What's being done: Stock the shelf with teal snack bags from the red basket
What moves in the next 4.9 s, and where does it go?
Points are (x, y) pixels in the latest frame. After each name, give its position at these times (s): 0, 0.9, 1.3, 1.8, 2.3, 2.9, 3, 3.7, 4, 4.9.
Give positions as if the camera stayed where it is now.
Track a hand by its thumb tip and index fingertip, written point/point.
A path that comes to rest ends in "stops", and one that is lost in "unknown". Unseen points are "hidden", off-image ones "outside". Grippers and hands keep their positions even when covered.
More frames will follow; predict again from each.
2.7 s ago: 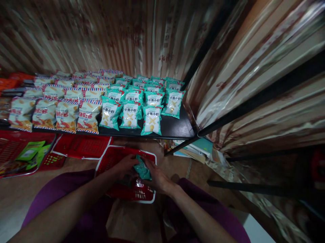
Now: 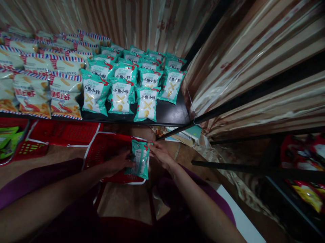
teal snack bag: (139, 159) (135, 147) (134, 147) (136, 148) (137, 145) (136, 145) (136, 146) (138, 151) (138, 151) (135, 160)
left hand: (137, 165)/(139, 152) (137, 156)/(138, 147) (137, 154)/(137, 148) (126, 136)/(128, 139) unknown
right hand: (147, 144)/(147, 144) (144, 148)/(143, 147) (141, 154)/(141, 151) (143, 154)/(142, 150) (142, 152)/(144, 150) (146, 150)/(147, 138) (143, 153)/(143, 140) (140, 159)/(140, 144) (142, 155)/(141, 147) (142, 149)/(140, 148)

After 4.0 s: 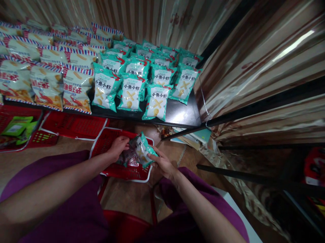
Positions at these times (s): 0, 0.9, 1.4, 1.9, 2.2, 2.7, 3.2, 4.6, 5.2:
teal snack bag: (144, 150) (140, 159) (143, 157) (144, 156) (144, 157) (141, 152) (145, 153) (141, 146) (140, 146)
left hand: (132, 139)/(131, 140) (137, 145)/(136, 145) (140, 144)/(140, 146) (145, 153)/(145, 150) (145, 155)/(145, 151) (143, 149)/(141, 146) (141, 144)/(142, 148) (132, 138)/(135, 140) (133, 136)/(137, 139)
right hand: (148, 154)/(147, 146) (148, 149)/(146, 147) (151, 146)/(150, 146) (152, 144)/(151, 147) (153, 143)/(152, 147) (148, 146)/(147, 145) (150, 145)/(149, 148) (144, 155)/(146, 153) (143, 158)/(143, 154)

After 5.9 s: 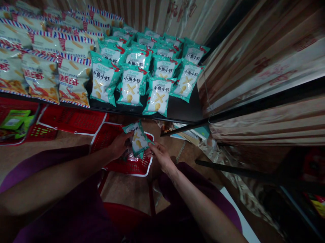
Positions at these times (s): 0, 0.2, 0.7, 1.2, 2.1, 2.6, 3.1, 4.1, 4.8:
teal snack bag: (138, 140) (137, 140) (138, 140) (135, 142) (145, 149) (172, 148) (208, 94) (192, 87) (193, 86)
left hand: (134, 132)/(136, 133) (133, 132)/(136, 134) (133, 131)/(137, 135) (135, 138)/(135, 137) (146, 150)/(145, 143) (171, 154)/(169, 143) (209, 103)/(197, 85) (192, 94)/(183, 80) (193, 96)/(182, 80)
right hand: (149, 143)/(148, 149) (148, 145)/(148, 148) (147, 148)/(148, 150) (143, 154)/(144, 156) (147, 164)/(149, 162) (175, 159)/(172, 154) (208, 107)/(207, 98) (199, 92)/(200, 84) (205, 79)/(199, 78)

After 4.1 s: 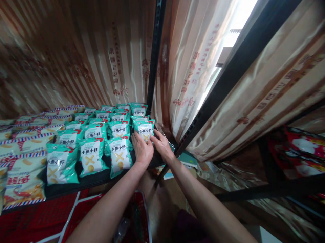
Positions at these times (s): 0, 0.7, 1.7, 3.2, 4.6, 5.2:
left hand: (147, 140)/(136, 131) (149, 141)/(136, 132) (150, 141)/(139, 131) (149, 140)/(135, 131) (154, 182)/(152, 159) (149, 216)/(151, 190)
right hand: (151, 136)/(151, 129) (148, 128)/(146, 127) (149, 127)/(148, 127) (148, 127)/(146, 127) (149, 135)/(150, 131) (148, 135)/(150, 133)

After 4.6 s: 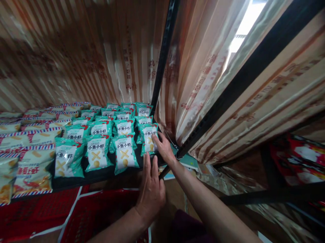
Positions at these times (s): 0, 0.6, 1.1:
left hand: (157, 181)/(155, 159) (151, 214)/(153, 188) (143, 207)/(146, 187)

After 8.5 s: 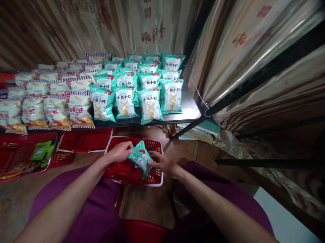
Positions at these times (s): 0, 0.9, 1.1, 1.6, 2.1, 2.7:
teal snack bag: (141, 159) (147, 152) (146, 152) (145, 150) (145, 149) (144, 148)
left hand: (131, 151)/(131, 152) (139, 139)/(138, 140) (140, 139)/(139, 139) (140, 138)/(140, 141) (142, 140)/(142, 141) (138, 139)/(139, 139)
right hand: (147, 161)/(145, 154) (154, 157)/(151, 155) (152, 157)/(151, 153) (152, 154)/(149, 152) (151, 153)/(148, 150) (150, 155)/(149, 148)

